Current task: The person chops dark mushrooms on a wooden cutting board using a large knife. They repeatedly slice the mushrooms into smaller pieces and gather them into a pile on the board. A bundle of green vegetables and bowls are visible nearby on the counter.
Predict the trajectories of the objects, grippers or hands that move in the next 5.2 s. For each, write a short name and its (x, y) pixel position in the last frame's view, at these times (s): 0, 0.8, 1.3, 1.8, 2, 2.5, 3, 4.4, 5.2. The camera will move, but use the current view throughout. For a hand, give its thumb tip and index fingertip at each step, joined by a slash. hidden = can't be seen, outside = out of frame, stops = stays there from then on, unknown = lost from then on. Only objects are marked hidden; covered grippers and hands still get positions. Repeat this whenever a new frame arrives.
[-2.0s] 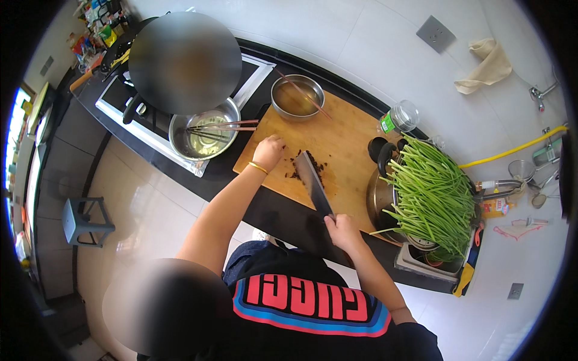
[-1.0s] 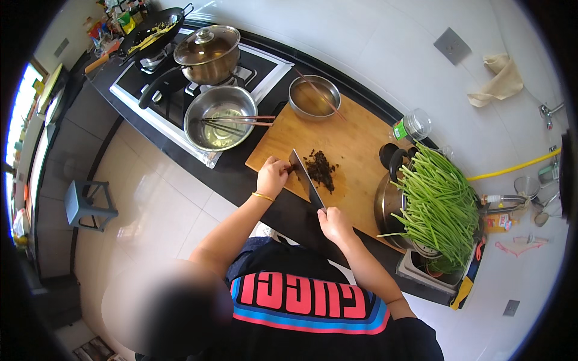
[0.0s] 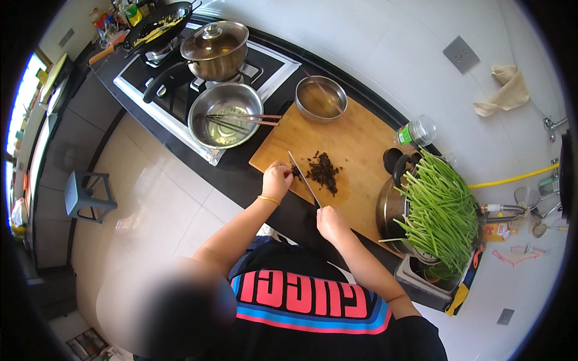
large steel kitchen cleaver: (305, 182) (304, 181) (308, 182) (304, 177) (305, 182) (305, 185) (305, 183) (300, 175) (323, 182)
left hand: (289, 175)/(289, 173) (293, 175)/(289, 172) (291, 174)/(288, 174) (290, 175)/(288, 173) (289, 174)/(286, 173) (290, 175)/(287, 174) (290, 175)/(286, 174) (289, 175)/(286, 174) (297, 178)/(303, 172)
right hand: (318, 210)/(322, 219) (316, 211)/(319, 219) (320, 211)/(326, 219) (313, 208)/(319, 216) (317, 212)/(323, 220) (316, 213)/(321, 222) (316, 213)/(323, 221) (311, 204)/(316, 213) (329, 213)/(332, 223)

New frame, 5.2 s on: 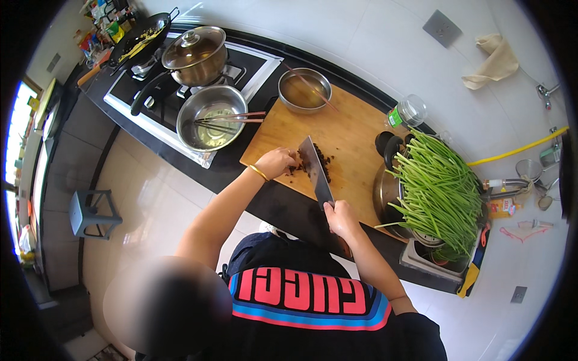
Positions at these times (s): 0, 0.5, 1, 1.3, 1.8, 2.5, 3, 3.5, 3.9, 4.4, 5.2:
large steel kitchen cleaver: (316, 173) (311, 179) (314, 172) (309, 176) (309, 174) (307, 175) (305, 173) (307, 172) (309, 170) (308, 165) (319, 166)
left hand: (290, 172)/(296, 165) (294, 175)/(291, 166) (293, 174)/(292, 169) (291, 174)/(290, 167) (293, 174)/(293, 167) (291, 171)/(290, 167) (282, 169)/(283, 166) (277, 155)/(278, 152) (270, 150)/(272, 146) (281, 160)/(282, 155) (283, 170)/(283, 161)
right hand: (325, 204)/(329, 213) (321, 209)/(327, 218) (320, 202)/(326, 211) (318, 205)/(325, 213) (320, 204)/(324, 212) (317, 203)/(324, 215) (316, 202)/(321, 210) (318, 200)/(323, 209) (318, 198)/(322, 207) (316, 192)/(322, 202) (329, 195)/(333, 204)

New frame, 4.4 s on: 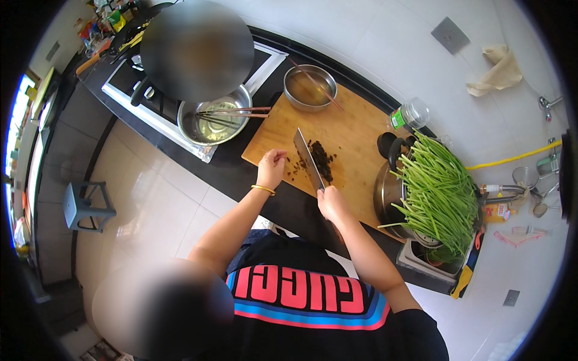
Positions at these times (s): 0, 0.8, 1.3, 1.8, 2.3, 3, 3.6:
large steel kitchen cleaver: (310, 162) (321, 164) (321, 158) (316, 171) (338, 159) (328, 162) (335, 155)
left hand: (282, 157)/(283, 152) (284, 168)/(284, 158) (297, 166)/(297, 158) (294, 164)/(294, 160) (288, 165)/(288, 162) (289, 165)/(293, 156) (288, 169)/(292, 152)
right hand: (317, 191)/(322, 200) (331, 194)/(333, 202) (328, 187)/(331, 197) (324, 198)/(327, 208) (341, 188)/(343, 198) (336, 189)/(342, 199) (341, 184)/(346, 193)

